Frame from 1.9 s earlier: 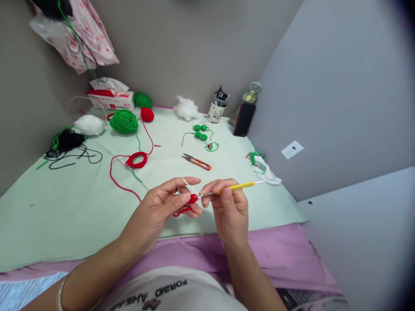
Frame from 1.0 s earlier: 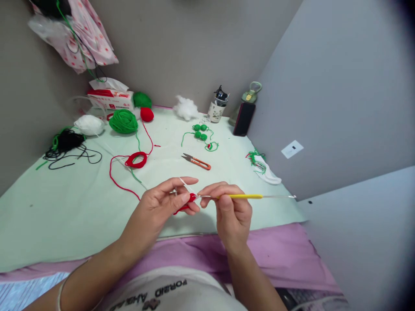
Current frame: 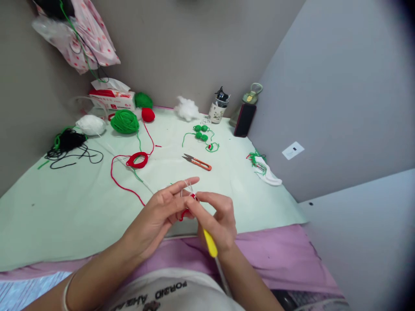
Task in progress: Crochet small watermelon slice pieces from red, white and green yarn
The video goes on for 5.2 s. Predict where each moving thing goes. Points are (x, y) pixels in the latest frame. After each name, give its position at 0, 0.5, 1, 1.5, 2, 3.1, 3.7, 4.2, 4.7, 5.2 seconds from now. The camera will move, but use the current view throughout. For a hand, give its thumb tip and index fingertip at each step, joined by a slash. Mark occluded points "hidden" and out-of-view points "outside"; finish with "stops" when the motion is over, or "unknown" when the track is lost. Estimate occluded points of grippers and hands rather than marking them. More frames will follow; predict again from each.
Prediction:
yellow-handled crochet hook: (209, 240) (231, 200) (230, 194) (231, 190) (231, 197) (227, 190) (226, 186) (211, 226) (172, 200) (170, 187)
small red and white crochet piece: (193, 197) (192, 197) (191, 199) (189, 199) (192, 197) (200, 197) (205, 196) (190, 196) (183, 170) (183, 165)
left hand: (194, 192)/(196, 175) (198, 193)/(196, 174) (197, 193)/(197, 177) (195, 195)/(201, 177) (200, 197)/(198, 178) (190, 186)/(192, 180) (192, 192)/(192, 185) (194, 189)/(196, 176) (188, 164)/(192, 153) (187, 160)/(192, 152)
right hand: (196, 209)/(188, 202) (205, 196)/(195, 192) (211, 190)/(200, 193) (218, 187)/(209, 192) (209, 192)/(200, 191) (202, 191)/(205, 191) (208, 187)/(210, 188) (195, 206)/(189, 196) (200, 178)/(186, 168) (180, 162)/(176, 153)

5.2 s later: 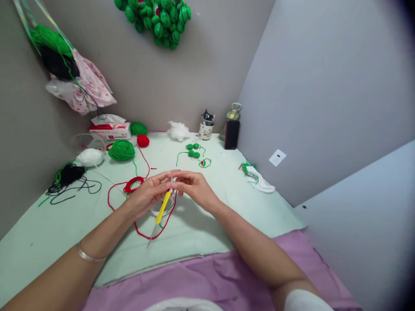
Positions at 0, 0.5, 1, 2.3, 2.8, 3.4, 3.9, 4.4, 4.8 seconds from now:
yellow-handled crochet hook: (163, 208) (155, 209) (160, 208) (152, 197) stops
small red and white crochet piece: (173, 187) (171, 191) (168, 187) (155, 180) stops
orange thread snips: (185, 180) (182, 180) (179, 179) (173, 179) stops
left hand: (176, 182)/(181, 174) (174, 184)/(179, 178) (172, 184)/(171, 183) (154, 172)/(154, 171) (156, 174)/(154, 172) (159, 177)/(155, 173) (157, 173)/(155, 172) (153, 170)/(155, 170) (159, 176)/(154, 172)
right hand: (170, 185)/(167, 177) (172, 185)/(172, 187) (177, 183)/(177, 187) (175, 180)/(174, 187) (177, 176)/(173, 188) stops

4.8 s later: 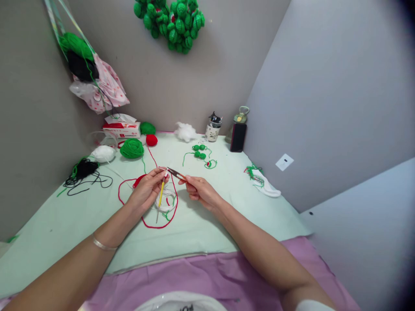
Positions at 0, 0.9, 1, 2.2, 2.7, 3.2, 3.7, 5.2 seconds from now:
yellow-handled crochet hook: (161, 194) (159, 196) (159, 196) (180, 213) (209, 207) (204, 209) (210, 205) (224, 203)
small red and white crochet piece: (166, 176) (167, 178) (167, 178) (176, 185) (182, 199) (183, 207) (188, 206) (186, 210)
orange thread snips: (181, 176) (179, 178) (180, 178) (197, 180) stops
left hand: (169, 174)/(165, 170) (167, 174)/(166, 171) (169, 176)/(165, 171) (177, 180)/(177, 173) (185, 201)/(183, 186) (189, 209)/(189, 192) (188, 203)/(191, 194) (187, 205)/(188, 190)
right hand: (185, 175)/(180, 185) (181, 181)/(179, 181) (181, 181)/(179, 181) (175, 209)/(164, 208) (194, 204)/(186, 201) (186, 207)/(183, 203) (190, 207)/(193, 204) (208, 203)/(197, 206)

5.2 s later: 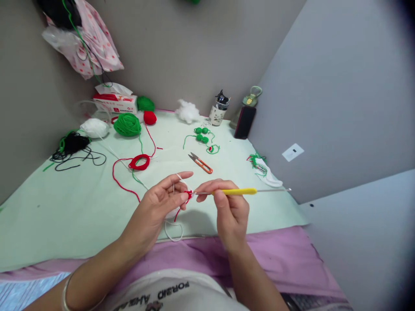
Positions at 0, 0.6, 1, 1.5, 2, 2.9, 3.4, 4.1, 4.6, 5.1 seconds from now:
yellow-handled crochet hook: (237, 192) (238, 208) (235, 208) (239, 205) (240, 205) (230, 229) (233, 198) (209, 233) (227, 200) (229, 189)
small red and white crochet piece: (189, 195) (189, 193) (189, 194) (188, 195) (189, 194) (183, 189) (187, 190) (191, 191) (193, 196) (191, 195)
left hand: (191, 191)/(191, 173) (192, 191)/(190, 173) (194, 193)/(190, 173) (191, 195)/(188, 177) (193, 193)/(190, 176) (187, 188)/(183, 167) (192, 189)/(189, 170) (195, 190)/(194, 171) (199, 193)/(198, 175) (195, 187)/(197, 175)
right hand: (216, 189)/(204, 192) (210, 200)/(199, 199) (209, 199)/(196, 200) (212, 199)/(199, 201) (214, 198)/(202, 201) (204, 206)/(192, 203) (208, 194)/(197, 196) (196, 204)/(186, 197) (205, 190)/(196, 191) (210, 185)/(200, 187)

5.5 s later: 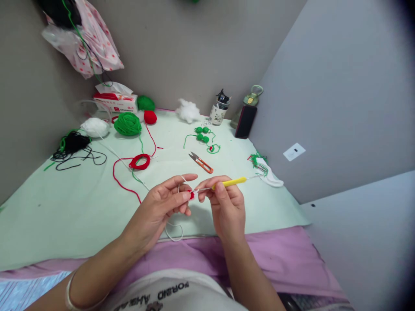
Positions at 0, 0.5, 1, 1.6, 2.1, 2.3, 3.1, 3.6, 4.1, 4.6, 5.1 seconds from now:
yellow-handled crochet hook: (230, 182) (233, 220) (241, 209) (240, 187) (235, 185) (238, 188) (234, 198) (234, 190) (240, 189) (231, 212) (218, 219)
right hand: (217, 182)/(206, 188) (208, 206)/(196, 201) (214, 201)/(204, 199) (223, 186)/(212, 189) (221, 184)/(211, 191) (220, 188)/(209, 194) (209, 190)/(201, 189) (215, 186)/(205, 188) (219, 188)/(208, 191) (208, 198)/(197, 193) (205, 196)/(194, 192)

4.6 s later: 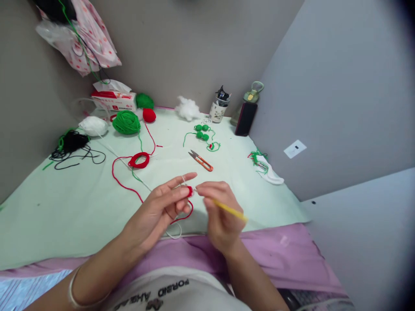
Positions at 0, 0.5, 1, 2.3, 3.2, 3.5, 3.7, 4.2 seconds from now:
yellow-handled crochet hook: (229, 210) (216, 218) (231, 182) (232, 190) (217, 225) (231, 196) (238, 193) (214, 218)
right hand: (206, 196)/(194, 192) (203, 195)/(192, 190) (217, 182)/(206, 187) (211, 184)/(200, 186) (201, 200)/(191, 193) (211, 188)/(199, 189) (217, 188)/(206, 190) (199, 197)/(190, 190)

